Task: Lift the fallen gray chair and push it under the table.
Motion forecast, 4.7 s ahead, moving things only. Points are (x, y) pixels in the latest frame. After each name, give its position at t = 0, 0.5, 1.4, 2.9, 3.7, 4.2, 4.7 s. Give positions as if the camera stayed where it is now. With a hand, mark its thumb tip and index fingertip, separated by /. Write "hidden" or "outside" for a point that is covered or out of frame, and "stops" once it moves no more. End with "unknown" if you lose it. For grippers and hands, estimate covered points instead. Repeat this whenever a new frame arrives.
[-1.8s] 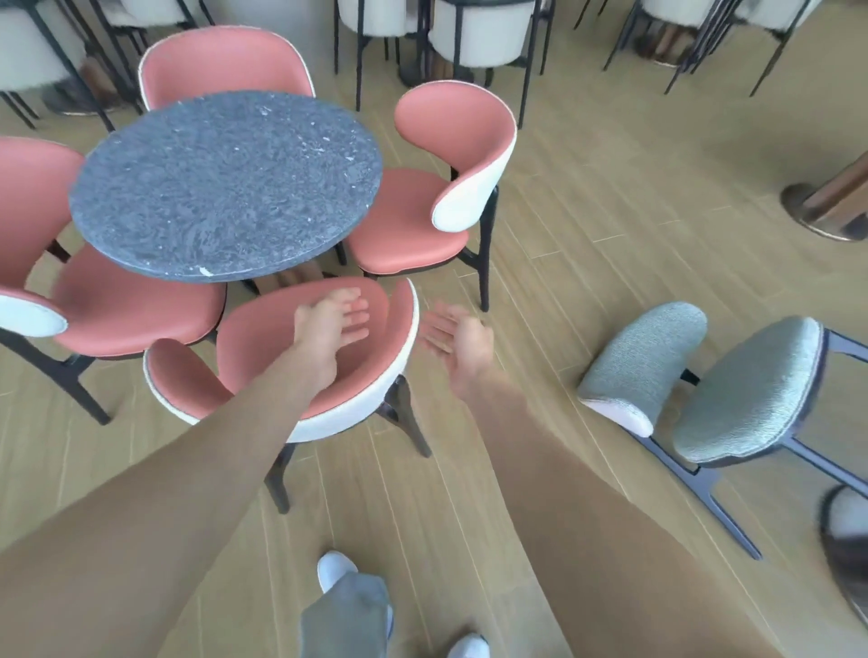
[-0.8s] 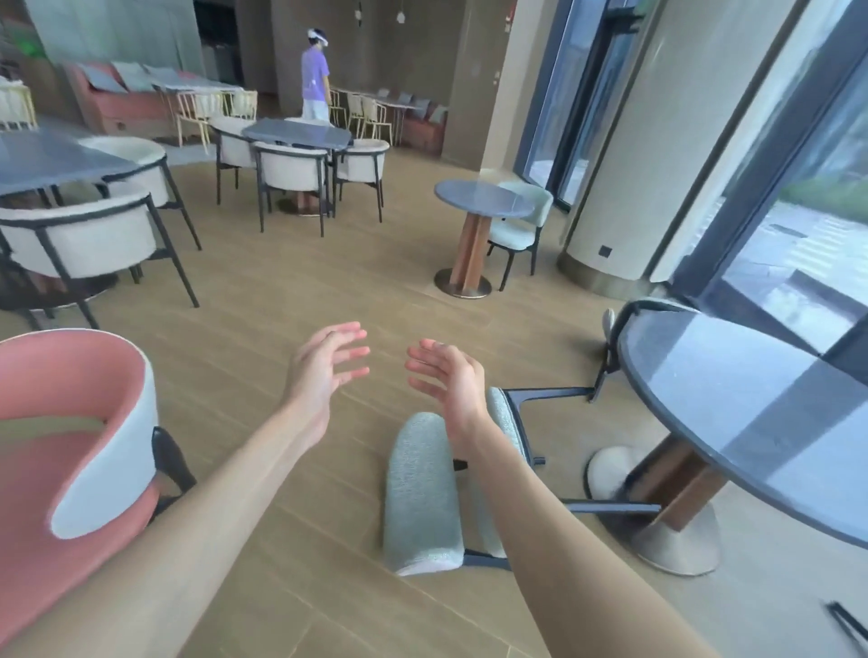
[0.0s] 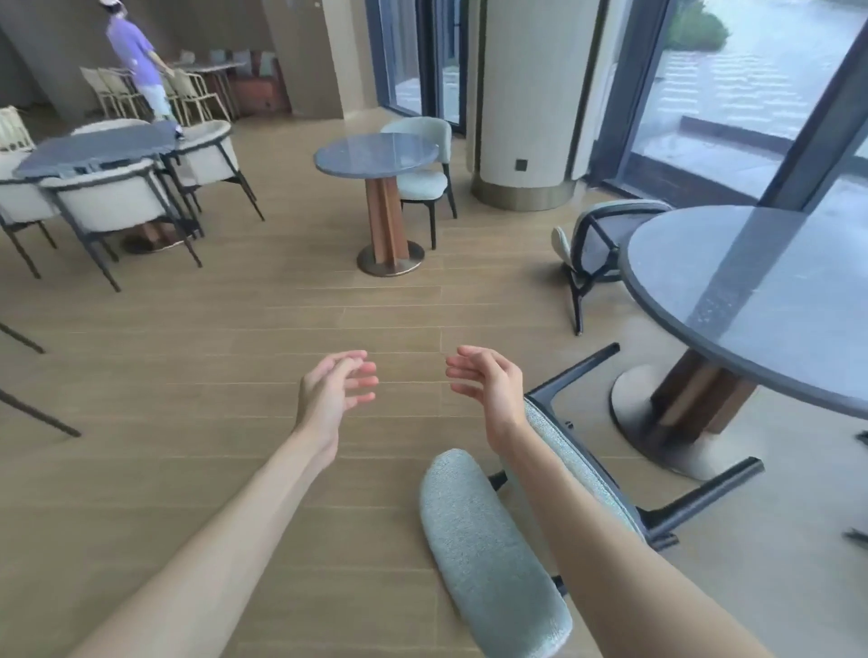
gray upholstered chair: (529, 516) (529, 516) (529, 516) (497, 558) (561, 450) (596, 420) (611, 408)
left hand: (357, 366)/(369, 361) (469, 321)/(475, 322) (468, 468)/(467, 470) (449, 538)/(443, 536) (490, 453)/(470, 457) (529, 417)/(506, 435) (538, 420)/(529, 426)
right hand: (473, 361)/(456, 355) (522, 372)/(519, 365) (484, 511)/(480, 509) (489, 597)/(486, 614) (535, 524)/(524, 546) (595, 472)/(616, 478) (562, 426)/(567, 441)

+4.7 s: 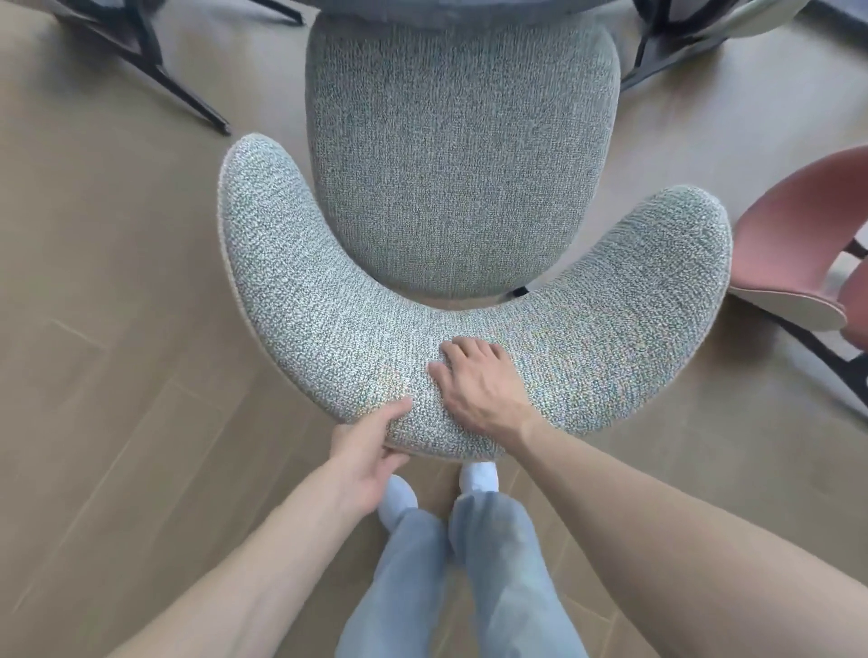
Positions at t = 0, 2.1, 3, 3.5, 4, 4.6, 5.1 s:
gray upholstered chair: (458, 258) (470, 319) (553, 384) (684, 562) (585, 363) (547, 312) (515, 246)
left hand: (417, 408)/(400, 410) (489, 426)/(458, 432) (449, 509)/(446, 508) outside (513, 448)/(467, 443) (482, 413)/(430, 438) (455, 344)/(398, 376)

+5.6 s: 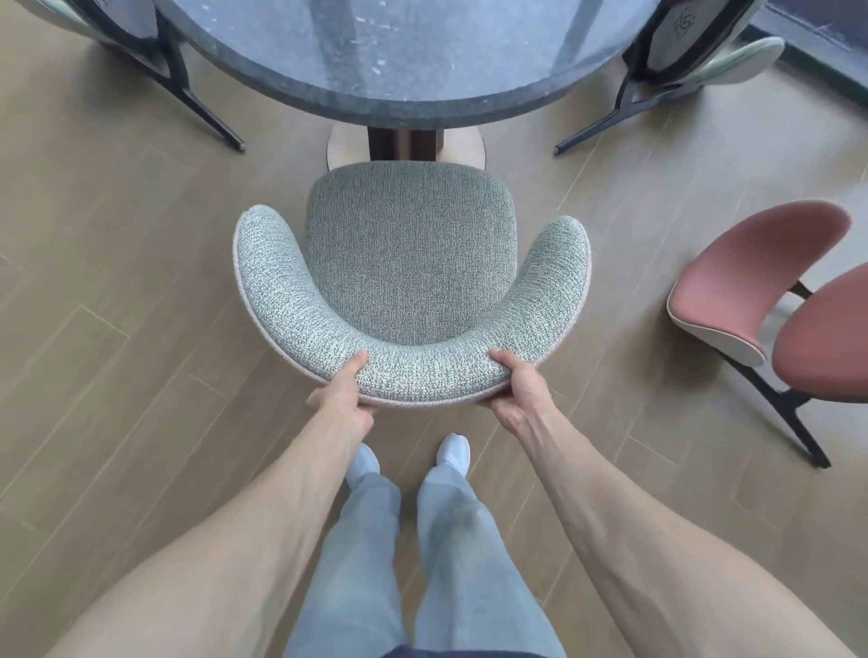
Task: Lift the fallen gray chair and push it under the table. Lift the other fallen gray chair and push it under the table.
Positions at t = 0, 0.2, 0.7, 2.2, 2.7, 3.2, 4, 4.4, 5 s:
left hand: (377, 354)/(349, 376) (368, 360)/(343, 367) (258, 218)/(263, 217) outside outside outside outside outside outside
right hand: (478, 359)/(493, 356) (484, 353)/(497, 358) (394, 240)/(392, 224) outside outside outside outside outside outside

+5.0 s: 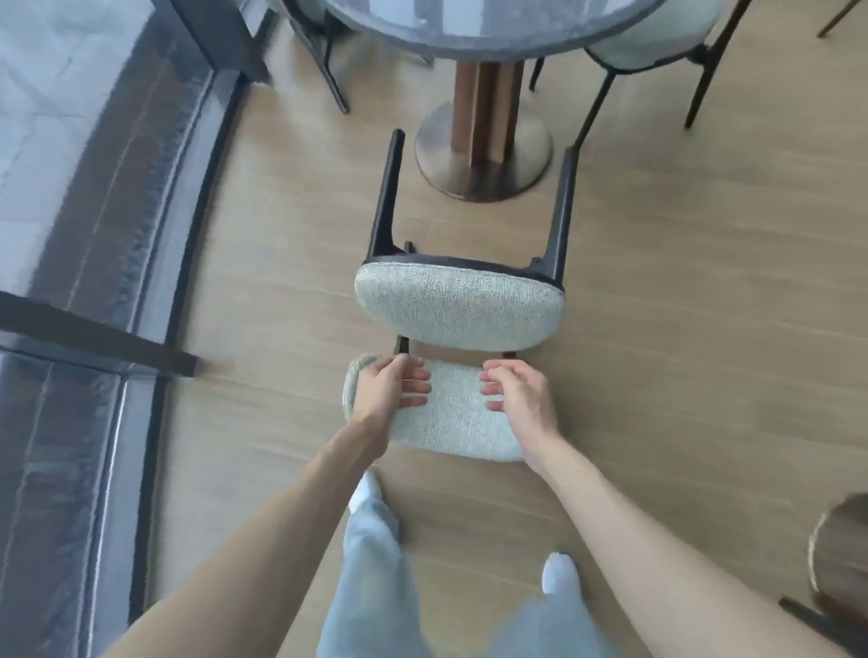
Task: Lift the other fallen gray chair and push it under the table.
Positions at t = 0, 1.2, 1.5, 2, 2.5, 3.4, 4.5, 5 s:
gray upholstered chair: (458, 332) (458, 332) (449, 404) (444, 400) (442, 298) (468, 144) (481, 99) (481, 29)
left hand: (410, 369)/(422, 372) (420, 437)/(415, 443) (414, 429)/(415, 432) (403, 431)/(403, 438) (400, 347)/(393, 365) (427, 141)/(420, 157) (424, 98)/(421, 125) outside/(423, 6)
right hand: (491, 378)/(480, 376) (455, 441)/(462, 455) (469, 437)/(469, 444) (470, 440)/(475, 456) (495, 363)/(496, 400) (526, 152)/(527, 164) (543, 102)/(541, 138) outside

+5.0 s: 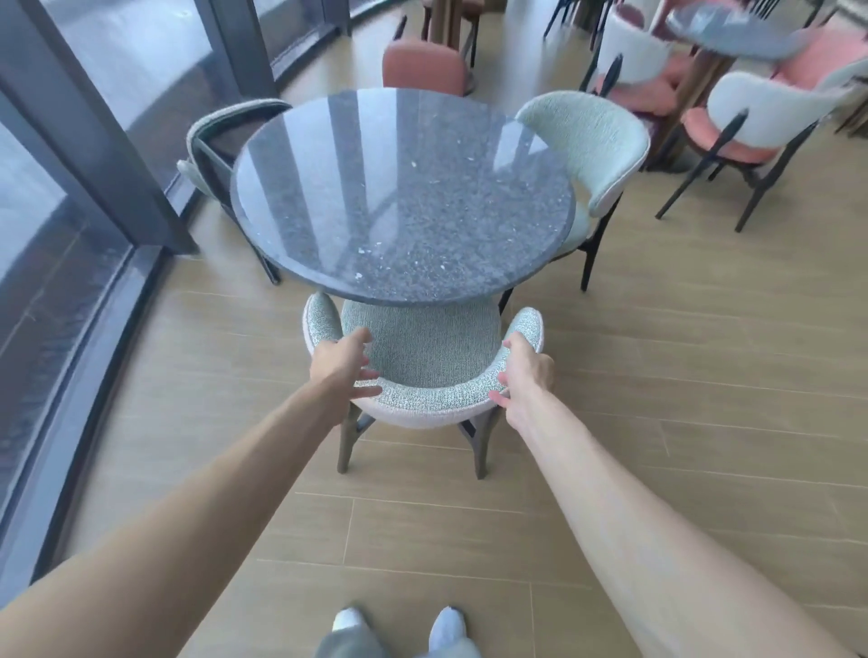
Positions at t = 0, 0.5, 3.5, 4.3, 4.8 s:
gray upholstered chair: (423, 364) (406, 361) (410, 382) (418, 381) (418, 381)
left hand: (369, 338)/(368, 350) (375, 389)/(369, 406) (414, 420)/(404, 430) (200, 392)/(218, 383) (13, 282)/(38, 274)
right hand: (508, 342)/(510, 360) (457, 401)/(467, 413) (388, 417)/(416, 430) (315, 341)/(308, 364) (175, 281)/(170, 300)

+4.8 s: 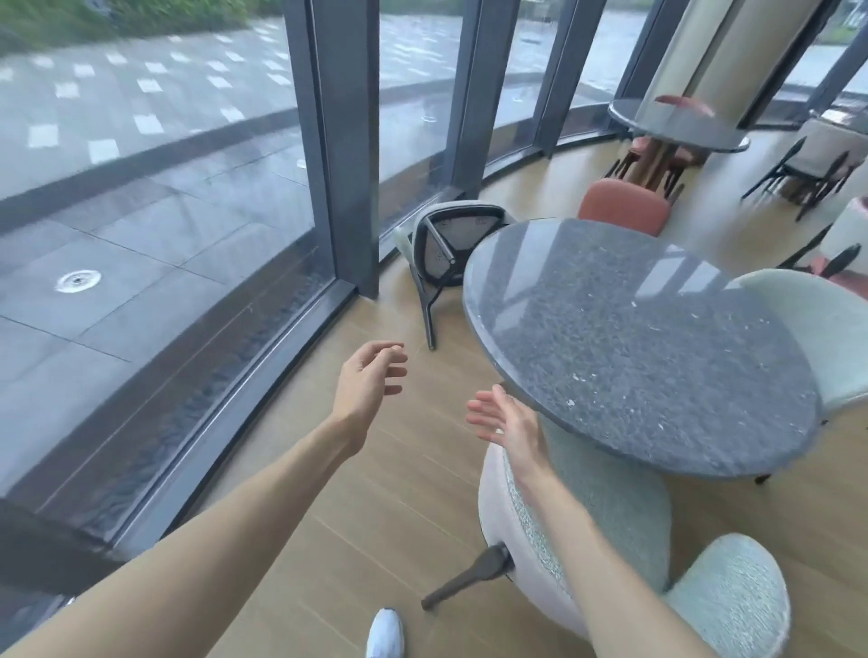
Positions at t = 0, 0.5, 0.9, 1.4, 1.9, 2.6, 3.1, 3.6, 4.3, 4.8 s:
left hand: (392, 353)/(405, 349) (348, 213)/(357, 216) (369, 163)/(374, 168) (400, 140)/(404, 146) (434, 130)/(436, 136) (453, 154)/(454, 156) (449, 181)/(451, 184) (439, 197)/(441, 200) (478, 141)/(479, 146) (513, 110)/(514, 114)
right hand: (497, 390)/(474, 399) (424, 248)/(409, 257) (411, 185)/(402, 194) (431, 149)/(425, 160) (448, 134)/(443, 140) (456, 148)/(459, 163) (452, 179)/(458, 194) (442, 192)/(449, 201) (481, 151)/(481, 158) (517, 119)/(517, 123)

